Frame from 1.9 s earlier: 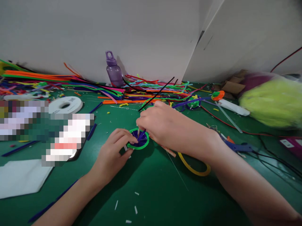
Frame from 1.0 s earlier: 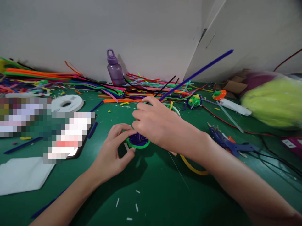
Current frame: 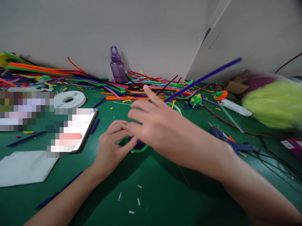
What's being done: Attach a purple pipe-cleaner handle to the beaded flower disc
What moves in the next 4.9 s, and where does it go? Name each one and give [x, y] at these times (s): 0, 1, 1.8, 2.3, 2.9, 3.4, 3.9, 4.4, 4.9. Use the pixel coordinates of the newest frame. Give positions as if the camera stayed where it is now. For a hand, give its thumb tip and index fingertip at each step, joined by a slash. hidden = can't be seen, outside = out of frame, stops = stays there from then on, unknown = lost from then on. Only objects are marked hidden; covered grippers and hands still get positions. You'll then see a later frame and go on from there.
green-rimmed purple flower disc: [138, 145] [135, 142] [136, 141] [136, 141] [135, 140] [135, 139] [135, 137] stops
long purple pipe cleaner: [186, 88] [154, 69] [200, 83] [189, 67] [159, 68] [148, 67] [134, 68] [133, 67] [130, 67]
wooden stick: hidden [158, 136] [153, 143] [155, 136] [166, 128] [164, 131] [160, 139] [160, 134] [158, 148]
left hand: [136, 134]/[135, 140] [134, 136]/[134, 141] [135, 137]/[134, 141] [135, 137]/[135, 140] [133, 135]/[132, 139] [132, 134]/[131, 138] [131, 132]/[129, 137] stops
right hand: [139, 127]/[138, 135] [166, 142]/[165, 143] [157, 146]/[156, 149] [163, 141]/[160, 139] [169, 132]/[169, 131] [169, 132]/[167, 135] [161, 142]/[166, 144] [165, 133]/[164, 144] [164, 141]/[171, 151]

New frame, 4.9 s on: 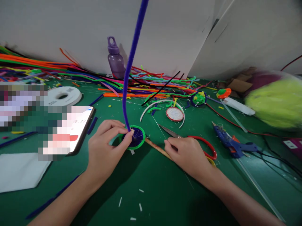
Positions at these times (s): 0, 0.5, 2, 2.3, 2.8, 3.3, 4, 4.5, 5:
long purple pipe cleaner: [131, 59] [102, 59] [110, 61] [113, 62] [113, 62] [114, 64] [112, 65] [113, 64] [116, 61]
wooden stick: [160, 150] [151, 150] [172, 144] [172, 145] [172, 146] [172, 149] [165, 141] [163, 142] [166, 145]
left hand: [131, 132]/[129, 136] [126, 127]/[123, 131] [127, 128]/[125, 132] [127, 128]/[125, 132] [127, 129]/[124, 132] [128, 129]/[125, 132] [128, 129]/[126, 131] [129, 128]/[126, 132] [128, 129]/[127, 134]
right hand: [167, 142]/[174, 153] [154, 154]/[150, 152] [170, 132]/[175, 155] [169, 133]/[176, 157] [171, 133]/[172, 155] [164, 138]/[160, 148] [164, 139]/[161, 153] [163, 141]/[163, 156] [160, 143]/[166, 160]

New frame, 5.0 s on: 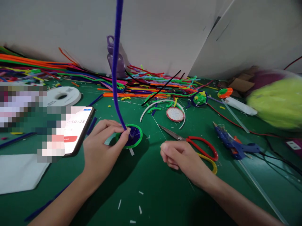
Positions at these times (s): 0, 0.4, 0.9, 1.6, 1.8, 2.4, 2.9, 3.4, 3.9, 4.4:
green-rimmed purple flower disc: [132, 136] [132, 136] [132, 136] [133, 136] [133, 136] [133, 136] [133, 136] [135, 137] [147, 133] [145, 139]
long purple pipe cleaner: [115, 60] [115, 58] [114, 60] [113, 61] [114, 62] [115, 63] [115, 63] [128, 51] [172, 21] [173, 38]
wooden stick: [166, 147] [169, 150] [160, 143] [159, 149] [159, 147] [159, 147] [162, 147] [160, 143] [159, 148] [158, 153]
left hand: [128, 130]/[126, 135] [128, 131]/[126, 136] [129, 131]/[126, 136] [128, 131]/[126, 136] [129, 131]/[127, 134] [129, 131]/[126, 135] [130, 131]/[127, 135] [131, 132]/[129, 135] [143, 124]/[141, 129] [141, 131]/[140, 135]
right hand: [160, 144]/[167, 162] [167, 135]/[157, 152] [162, 142]/[156, 154] [159, 148]/[161, 163] [159, 148]/[163, 162] [160, 147]/[164, 161] [159, 144]/[169, 161] [161, 143]/[153, 140] [169, 146]/[156, 144] [162, 154]/[153, 153]

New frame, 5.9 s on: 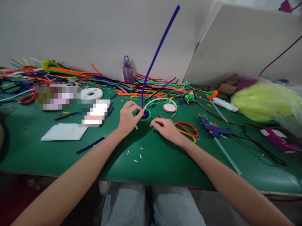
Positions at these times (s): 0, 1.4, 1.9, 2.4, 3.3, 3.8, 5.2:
right hand: [154, 124]/[151, 128] [155, 121]/[156, 119] [154, 123]/[152, 124] [156, 124]/[154, 126] [153, 126]/[149, 127] [155, 120]/[153, 122] [156, 122]/[152, 122]

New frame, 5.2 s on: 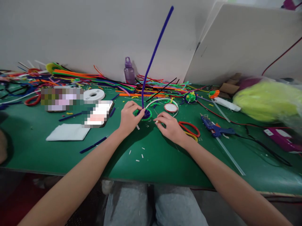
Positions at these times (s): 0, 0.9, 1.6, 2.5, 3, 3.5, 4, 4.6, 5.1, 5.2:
green-rimmed purple flower disc: [146, 114] [146, 114] [146, 114] [146, 114] [146, 115] [146, 114] [146, 114] [148, 116] [149, 119] [150, 121]
long purple pipe cleaner: [153, 55] [154, 55] [154, 55] [155, 57] [155, 56] [154, 55] [154, 55] [159, 57] [164, 66] [165, 68]
wooden stick: [157, 122] [155, 121] [155, 122] [154, 124] [154, 125] [154, 127] [160, 123] [164, 118] [159, 124] [163, 124]
left hand: [144, 109]/[143, 112] [144, 109]/[143, 112] [144, 109]/[143, 112] [145, 109]/[143, 112] [144, 109]/[143, 112] [144, 109]/[143, 112] [145, 109]/[143, 112] [146, 110]/[145, 112] [150, 114]/[148, 115] [151, 116]/[150, 117]
right hand: [157, 122]/[153, 122] [157, 121]/[152, 123] [157, 122]/[150, 122] [155, 124]/[150, 125] [156, 125]/[149, 124] [154, 126]/[151, 128] [160, 124]/[156, 123] [161, 119]/[162, 120] [158, 121]/[157, 120] [160, 117]/[158, 118]

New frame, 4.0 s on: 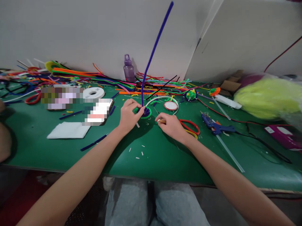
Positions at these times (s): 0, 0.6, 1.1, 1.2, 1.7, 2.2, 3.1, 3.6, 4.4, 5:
green-rimmed purple flower disc: [146, 112] [147, 114] [149, 117] [150, 119] [155, 127] [154, 117] [151, 112] [152, 114] stops
long purple pipe cleaner: [153, 51] [159, 54] [164, 63] [165, 65] [185, 68] [216, 84] [200, 110] [214, 108] [219, 106] [217, 93]
left hand: [144, 107]/[142, 110] [146, 108]/[145, 110] [150, 112]/[148, 113] [151, 114]/[150, 115] [157, 122]/[157, 123] [146, 104]/[153, 109] [147, 105]/[152, 111] [149, 107]/[152, 113] [150, 113]/[152, 109] [153, 117]/[153, 110]
right hand: [160, 122]/[156, 121] [160, 117]/[162, 118] [158, 119]/[157, 117] [160, 114]/[158, 116] [156, 118]/[156, 119] [161, 113]/[160, 114] stops

